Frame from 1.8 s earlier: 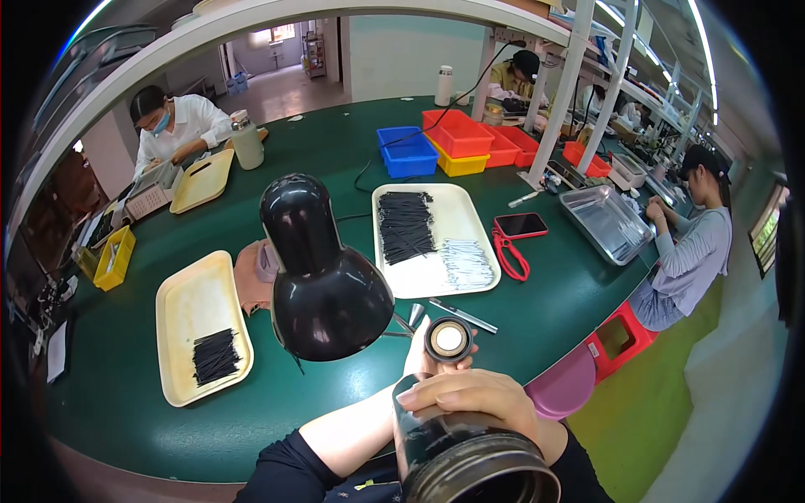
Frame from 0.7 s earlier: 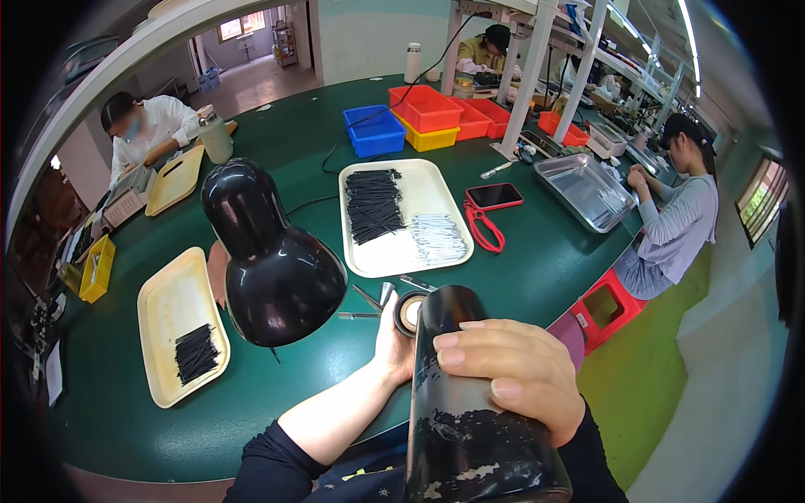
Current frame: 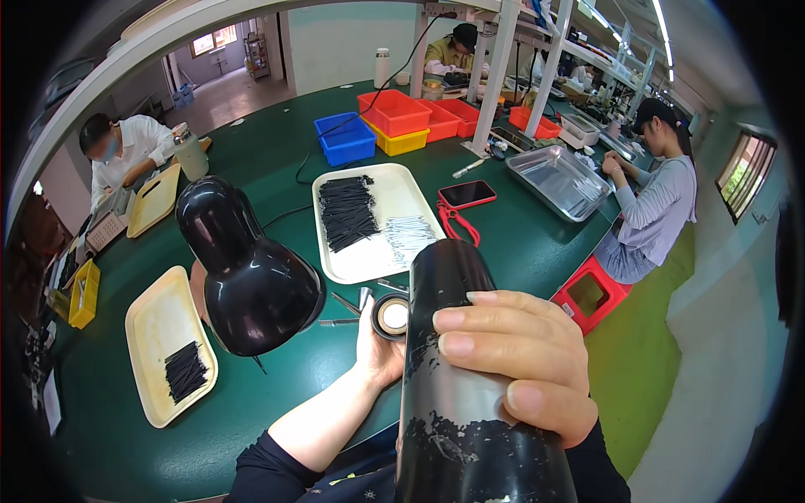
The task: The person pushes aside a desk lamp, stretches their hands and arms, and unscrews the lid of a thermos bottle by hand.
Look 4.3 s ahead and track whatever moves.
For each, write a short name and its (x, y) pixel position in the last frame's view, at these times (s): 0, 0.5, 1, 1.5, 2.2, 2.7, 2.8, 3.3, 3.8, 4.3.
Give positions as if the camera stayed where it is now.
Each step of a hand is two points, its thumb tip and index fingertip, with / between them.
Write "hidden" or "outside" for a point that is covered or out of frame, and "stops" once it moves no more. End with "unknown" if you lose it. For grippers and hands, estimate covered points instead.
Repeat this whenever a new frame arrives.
black thermos bottle with worn paint: (468, 380) (516, 369) (540, 370) (518, 383) (470, 418) (463, 381) (464, 375) (446, 345) (427, 339) (414, 342)
round black thermos lid: (393, 317) (393, 317) (394, 318) (393, 317) (392, 316) (388, 315) (391, 318) (374, 307) (365, 310) (374, 313)
right hand: (462, 401)/(485, 382) (492, 426)/(574, 389) (519, 436)/(610, 400) (508, 390)/(537, 356) (436, 423)/(455, 345) (425, 433)/(427, 330) (423, 429)/(427, 324) (420, 387)/(449, 301) (410, 374)/(431, 297) (407, 380)/(417, 300)

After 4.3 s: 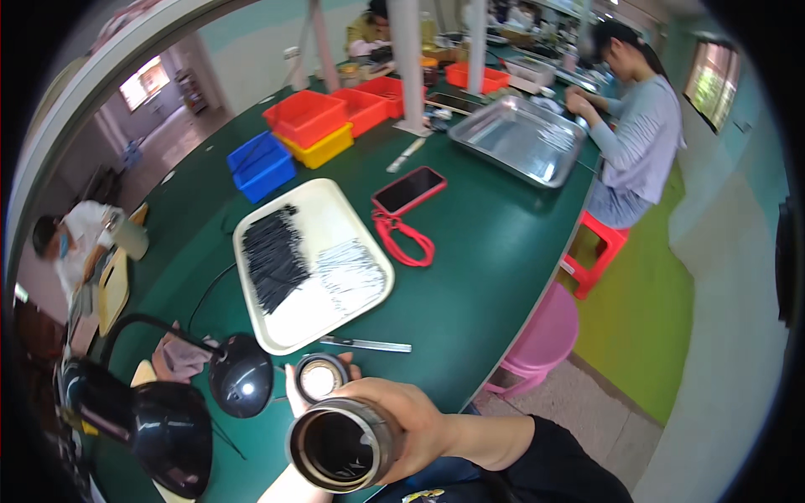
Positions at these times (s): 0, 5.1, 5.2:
black thermos bottle with worn paint: (348, 438) (366, 403) (373, 409)
round black thermos lid: (320, 379) (299, 403) (295, 400)
left hand: (276, 365)/(338, 358) (279, 389)/(313, 381) (281, 388)/(311, 379)
right hand: (356, 475)/(335, 392) (362, 454)/(349, 371) (363, 451)/(346, 393)

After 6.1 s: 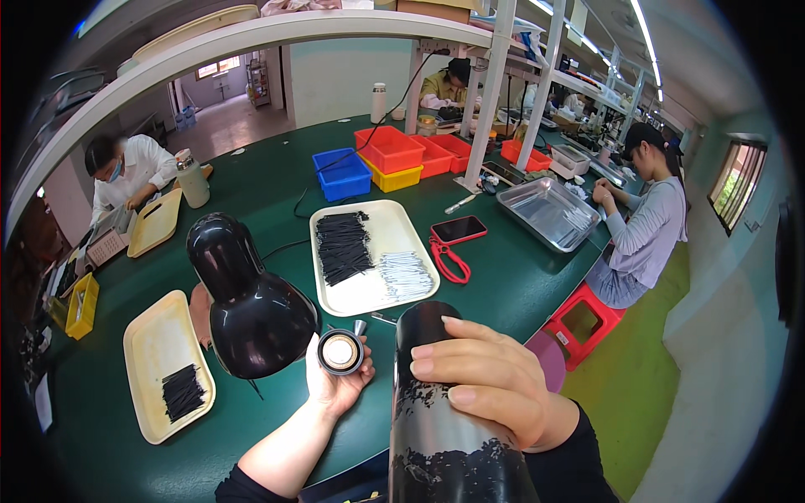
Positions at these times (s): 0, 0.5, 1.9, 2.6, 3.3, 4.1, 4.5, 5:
black thermos bottle with worn paint: (447, 405) (473, 394) (494, 383) (451, 424) (443, 415) (462, 399) (484, 388) (498, 383)
right hand: (437, 414)/(453, 390) (471, 402)/(472, 385) (495, 384)/(499, 370) (433, 416)/(440, 365) (433, 407)/(436, 366) (462, 389)/(455, 366) (480, 389)/(481, 369) (496, 386)/(503, 372)

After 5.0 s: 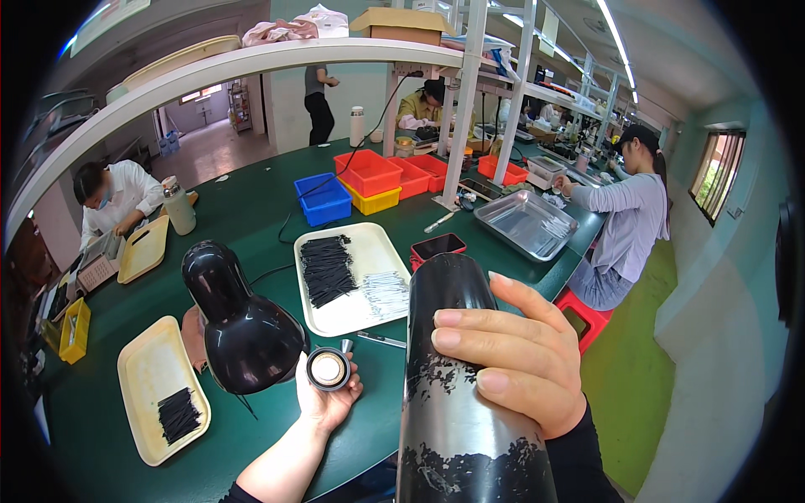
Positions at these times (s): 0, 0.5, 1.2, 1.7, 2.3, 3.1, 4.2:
black thermos bottle with worn paint: (464, 380) (450, 399) (413, 444) (410, 438) (434, 416) (455, 391) (458, 412)
right hand: (465, 384)/(466, 369) (445, 388)/(444, 365) (392, 441)/(392, 384) (392, 441)/(392, 385) (425, 412)/(427, 376) (455, 397)/(453, 371) (450, 396)/(447, 365)

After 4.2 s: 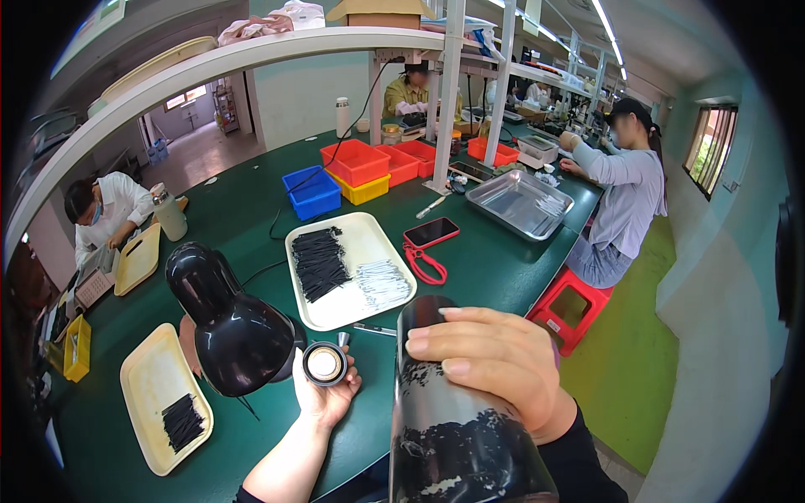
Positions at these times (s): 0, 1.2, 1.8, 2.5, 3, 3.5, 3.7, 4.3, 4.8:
black thermos bottle with worn paint: (453, 405) (435, 423) (462, 391) (489, 376) (482, 383) (453, 416) (440, 424) (441, 417) (461, 408)
right hand: (444, 388)/(437, 355) (414, 427)/(415, 367) (456, 385)/(454, 355) (485, 383)/(487, 354) (480, 378)/(474, 351) (430, 402)/(432, 352) (422, 389)/(424, 357) (431, 415)/(426, 355) (460, 394)/(454, 364)

